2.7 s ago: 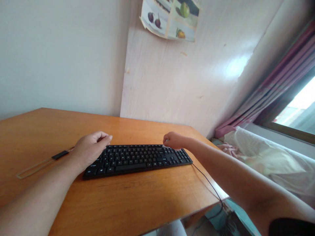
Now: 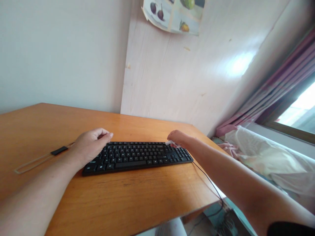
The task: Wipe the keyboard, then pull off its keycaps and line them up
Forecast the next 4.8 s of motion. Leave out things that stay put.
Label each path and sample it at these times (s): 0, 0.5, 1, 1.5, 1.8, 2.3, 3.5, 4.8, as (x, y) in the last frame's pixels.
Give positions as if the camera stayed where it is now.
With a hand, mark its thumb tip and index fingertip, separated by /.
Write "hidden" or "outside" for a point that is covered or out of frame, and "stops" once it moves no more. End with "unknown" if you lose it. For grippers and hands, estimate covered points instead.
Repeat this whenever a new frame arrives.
small white wipe: (170, 143) (171, 149) (176, 157) (187, 164) (200, 172) (195, 187) (189, 185) (192, 192)
left hand: (113, 135)/(109, 141) (113, 135)/(109, 140) (113, 135)/(110, 140) (114, 136)/(111, 140) (116, 132)/(113, 134) (183, 171)/(177, 174) (182, 175)/(176, 183) (172, 175)/(169, 181)
right hand: (167, 144)/(166, 146) (168, 150)/(169, 151) (172, 153)/(176, 156) (181, 158)/(181, 161) (192, 160)/(191, 164) (192, 173)/(188, 174) (190, 189)/(180, 180) (192, 188)/(184, 187)

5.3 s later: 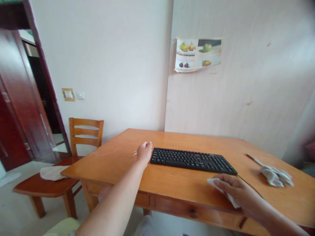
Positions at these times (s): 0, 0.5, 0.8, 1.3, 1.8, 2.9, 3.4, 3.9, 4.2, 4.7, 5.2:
small white wipe: (222, 187) (194, 163) (172, 153) (158, 151) (156, 152) (173, 156) (179, 157) (185, 157) (190, 158) (198, 158) (205, 159)
right hand: (215, 180)/(214, 185) (188, 161)/(189, 164) (168, 153)/(169, 155) (157, 153)/(155, 154) (156, 153)/(155, 155) (169, 155)/(171, 156) (176, 156)/(177, 157) (182, 157)/(183, 158) (188, 157)/(189, 159) (195, 158)/(196, 160) (202, 159)/(203, 160)

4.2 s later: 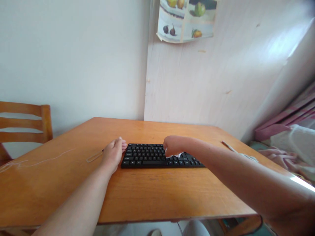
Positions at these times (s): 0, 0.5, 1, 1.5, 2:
small white wipe: (173, 155) (181, 155) (189, 155) (195, 154) (204, 153)
right hand: (170, 156)/(171, 157) (178, 155)/(179, 157) (186, 156)/(186, 156) (194, 156)/(194, 157) (201, 153)/(201, 154)

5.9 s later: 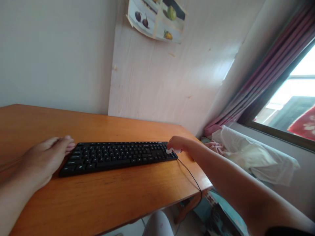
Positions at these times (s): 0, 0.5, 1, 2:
small white wipe: (172, 151) (167, 146) (171, 142) (177, 151)
right hand: (169, 150)/(171, 151) (166, 146)/(166, 146) (171, 144)/(169, 144) (173, 150)/(175, 150)

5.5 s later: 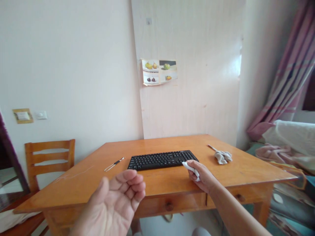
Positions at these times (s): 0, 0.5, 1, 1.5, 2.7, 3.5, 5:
small white wipe: (192, 170) (186, 174) (162, 184) (148, 189) (146, 209) (148, 204) (155, 200)
right hand: (190, 163)/(191, 168) (183, 166)/(183, 170) (160, 181)/(162, 182) (149, 209)/(144, 190) (146, 202)/(145, 203) (152, 198)/(152, 198) (159, 185)/(160, 186)

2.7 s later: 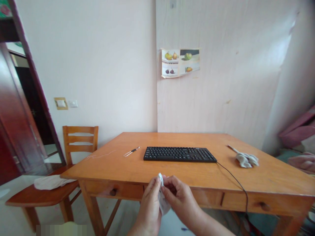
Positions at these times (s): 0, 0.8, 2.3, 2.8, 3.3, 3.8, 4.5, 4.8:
small white wipe: (163, 194) (164, 191) (170, 188) (158, 169) (164, 159) (184, 145) (193, 145) (194, 147)
left hand: (161, 179)/(165, 177) (166, 183)/(169, 188) (174, 188)/(175, 190) (162, 170)/(161, 172) (167, 159)/(166, 161) (185, 145)/(185, 147) (194, 147)/(193, 149) (193, 148)/(192, 149)
right hand: (162, 188)/(161, 188) (168, 185)/(167, 185) (175, 176)/(174, 176) (196, 148)/(194, 147) (204, 134)/(206, 133) (206, 136)/(206, 136) stops

